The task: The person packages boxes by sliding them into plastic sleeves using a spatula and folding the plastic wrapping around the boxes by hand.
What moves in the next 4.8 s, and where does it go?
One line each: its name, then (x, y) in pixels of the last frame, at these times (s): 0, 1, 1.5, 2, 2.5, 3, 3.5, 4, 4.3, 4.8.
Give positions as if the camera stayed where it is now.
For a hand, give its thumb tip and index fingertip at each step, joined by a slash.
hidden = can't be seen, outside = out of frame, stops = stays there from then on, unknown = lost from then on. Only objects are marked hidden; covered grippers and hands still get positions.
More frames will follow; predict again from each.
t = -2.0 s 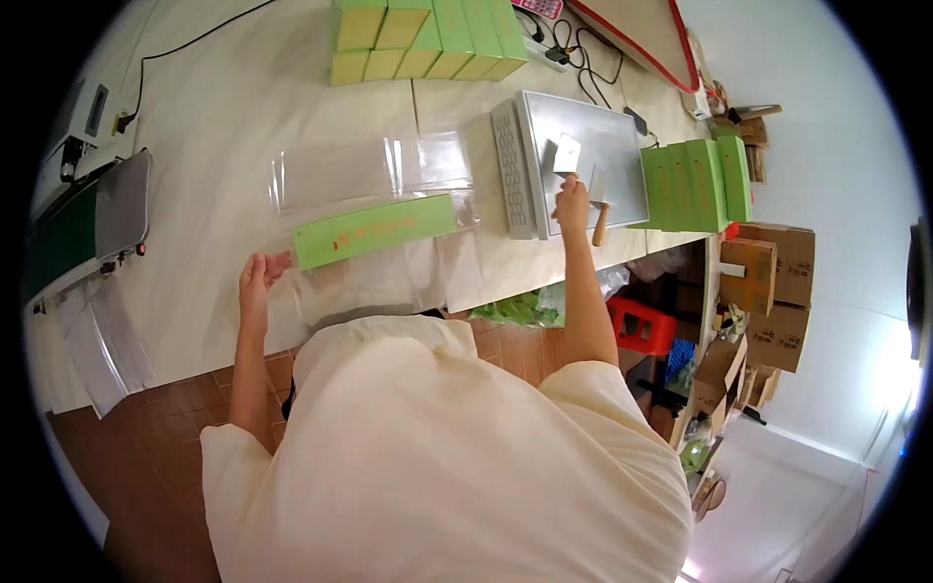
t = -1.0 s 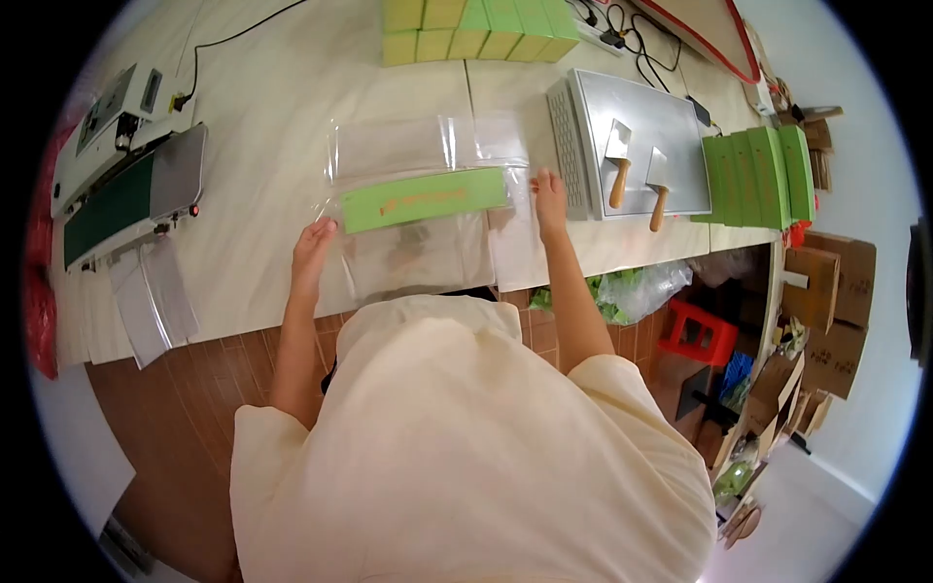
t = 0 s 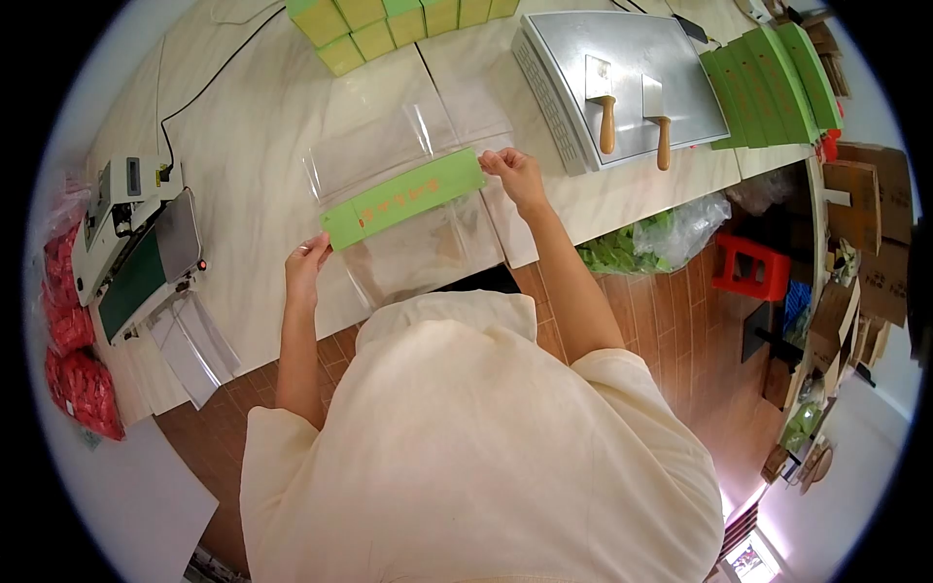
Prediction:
metal spatula with wooden handle: (657, 117) (657, 117) (657, 117) (657, 117) (657, 117) (657, 117) (658, 111) (540, 205) (507, 226) (484, 232)
left hand: (324, 236)/(326, 239) (325, 236)/(329, 241) (293, 244)/(301, 246) (312, 260)/(333, 255) (299, 225)/(325, 191) (358, 180)/(352, 176) (442, 201)/(423, 215) (398, 196)/(384, 204) (397, 197)/(382, 205) (398, 210)/(385, 218)
right hand: (485, 153)/(483, 162) (484, 156)/(484, 169) (519, 147)/(517, 154) (386, 229)/(365, 188) (405, 238)/(402, 201) (655, 143)/(668, 132) (656, 132)/(667, 134) (583, 228)/(587, 210) (555, 246)/(562, 229) (531, 253)/(536, 238)

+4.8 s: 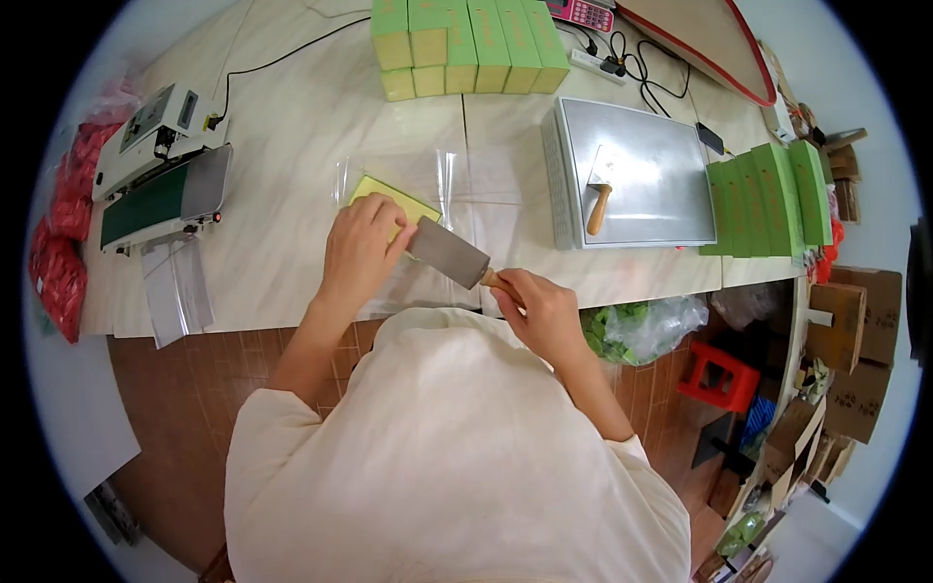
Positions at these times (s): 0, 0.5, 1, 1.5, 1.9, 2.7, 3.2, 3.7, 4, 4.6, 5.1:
green box with yellow ends in clear plastic wrap: (399, 211) (396, 208) (402, 219) (410, 217) (404, 224) (401, 229) (391, 216) (403, 202) (457, 198) (454, 215) (405, 215)
metal spatula with wooden handle: (465, 264) (433, 247) (460, 264) (429, 266) (438, 243) (442, 230) (509, 241) (641, 210) stops
left hand: (404, 227)/(392, 229) (381, 236)/(376, 231) (390, 219)/(381, 217) (394, 210)/(388, 205) (392, 205)/(390, 198) (397, 206)/(394, 205) (355, 219)/(327, 151) (393, 224)/(387, 171) (468, 190)/(431, 160) (395, 182)/(420, 177) (339, 194)/(349, 179)
right hand: (498, 292)/(505, 281) (468, 272)/(473, 261) (501, 290)/(502, 274) (472, 294)/(472, 277) (480, 271)/(484, 257) (477, 252)/(481, 241) (545, 255)/(544, 250) (641, 225)/(642, 229) (566, 227)/(582, 210) (457, 248)/(500, 212) (428, 254)/(453, 193)

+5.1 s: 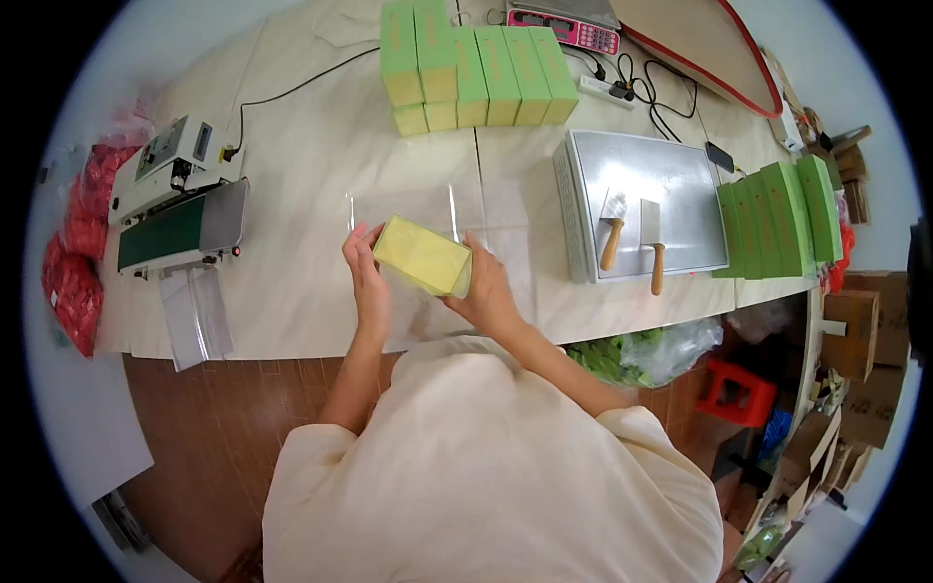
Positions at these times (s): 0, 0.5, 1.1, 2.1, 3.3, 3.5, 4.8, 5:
green box with yellow ends in clear plastic wrap: (423, 258) (434, 243) (431, 244) (424, 242) (406, 247) stops
metal spatula with wooden handle: (612, 220) (613, 218) (559, 256) (486, 258) (467, 247) (452, 256) stops
left hand: (357, 241)/(366, 224) (434, 244)/(432, 255) (448, 256)/(439, 257) (421, 242)/(420, 240) (368, 251)/(374, 231) (389, 266)/(393, 225) (396, 264)/(387, 258) (398, 255)/(391, 252)
right hand: (446, 295)/(468, 237) (614, 234)/(626, 232) (593, 270)/(597, 262) (518, 275)/(521, 260) (493, 271)/(499, 258) (476, 277)/(478, 260) stops

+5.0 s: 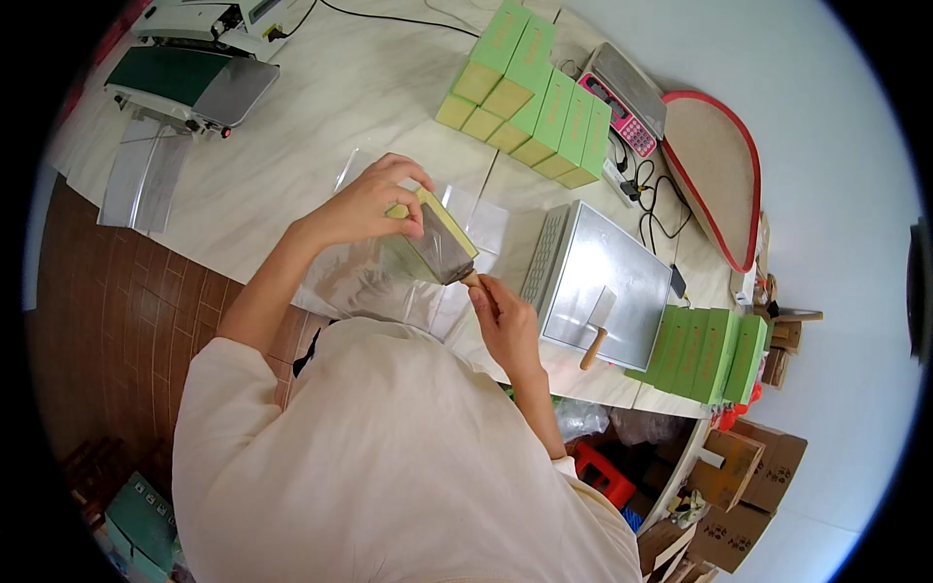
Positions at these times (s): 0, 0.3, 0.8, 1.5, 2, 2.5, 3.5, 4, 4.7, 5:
metal spatula with wooden handle: (452, 259) (449, 260) (500, 298) (453, 270) (478, 285) (496, 309) (457, 243) (457, 249) (575, 296) (580, 297)
left hand: (414, 234)/(409, 227) (428, 227)/(417, 223) (433, 221)/(423, 216) (401, 176)/(432, 174) (394, 167)/(435, 175) (393, 162)/(427, 175) (393, 163)/(422, 180) (398, 162)/(421, 175) (371, 233)/(377, 227) (375, 247)/(379, 247)
right hand: (473, 290)/(479, 279) (470, 294)/(474, 284) (523, 332)/(530, 324) (479, 301)/(485, 292) (500, 317)/(503, 306) (515, 340)/(519, 327) (477, 274)/(482, 267) (475, 282)/(482, 285) (579, 313)/(571, 316) (510, 262)/(542, 247)

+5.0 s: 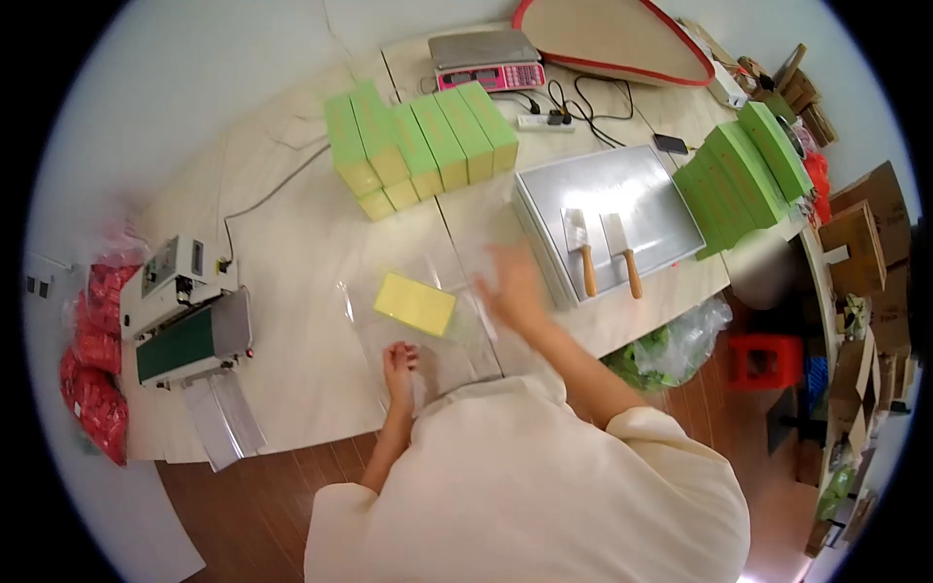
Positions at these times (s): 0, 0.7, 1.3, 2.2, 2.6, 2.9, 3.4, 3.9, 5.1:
green box with yellow ends in clear plastic wrap: (415, 305) (401, 332) (428, 318) (433, 315) (457, 308) (489, 312) (484, 315) (462, 313) (431, 310)
metal spatula with wooden handle: (621, 251) (621, 251) (621, 251) (621, 251) (621, 249) (619, 249) (617, 247) (531, 305) (482, 324)
left hand: (399, 346)/(404, 343) (441, 356)/(430, 330) (374, 333)/(392, 306) (418, 319)/(413, 307) (461, 329)/(462, 327) (462, 296)/(467, 287) (458, 294)/(445, 297) (456, 296)/(447, 300) (438, 340)/(438, 328)
right hand: (478, 281)/(490, 249) (408, 357)/(386, 315) (448, 352)/(463, 300) (543, 265)/(544, 260) (639, 269)/(641, 266) (634, 268)/(643, 267) (632, 267)/(636, 271) (573, 308)/(577, 299) (509, 331)/(516, 324)

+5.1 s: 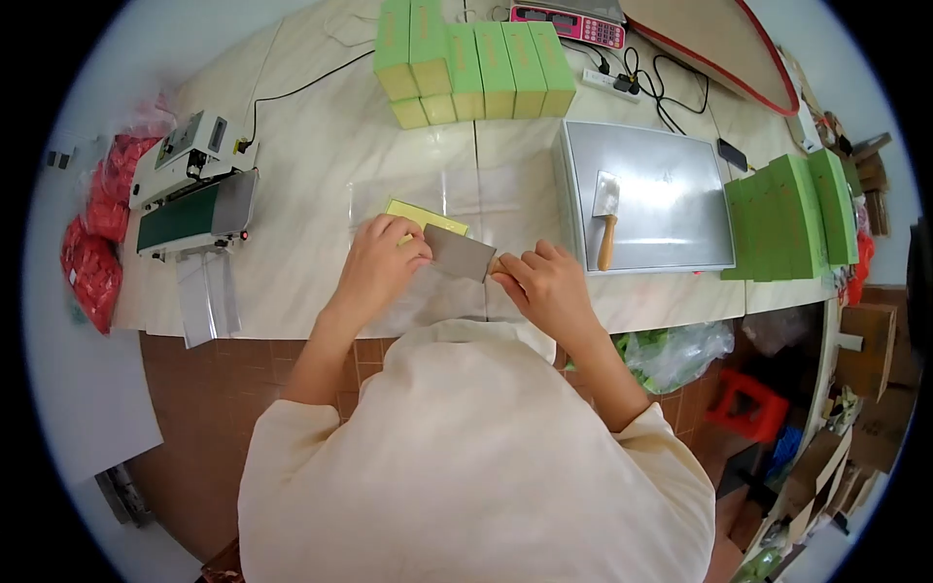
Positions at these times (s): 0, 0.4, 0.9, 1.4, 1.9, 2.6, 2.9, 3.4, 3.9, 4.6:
green box with yellow ends in clear plastic wrap: (423, 229) (426, 237) (428, 242) (427, 236) (423, 248) (426, 248) (419, 235) (443, 225) (524, 242) (449, 233)
metal spatula with wooden handle: (474, 259) (462, 263) (498, 278) (462, 267) (456, 245) (454, 241) (586, 214) (642, 231) stops
left hand: (421, 263)/(424, 250) (419, 242)/(410, 236) (425, 232)/(418, 227) (424, 227)/(417, 223) (421, 217)/(420, 202) (422, 232)/(426, 219) (391, 256)/(367, 192) (434, 244)/(414, 197) (499, 292)/(493, 251) (399, 209)/(405, 189)
right hand: (499, 276)/(508, 271) (497, 276)/(503, 266) (536, 294)/(541, 281) (505, 283)/(507, 270) (500, 258)/(502, 248) (497, 257)/(501, 247) (622, 234)/(624, 233) (641, 253)/(653, 248) (497, 267)/(540, 247) (461, 271)/(494, 226)

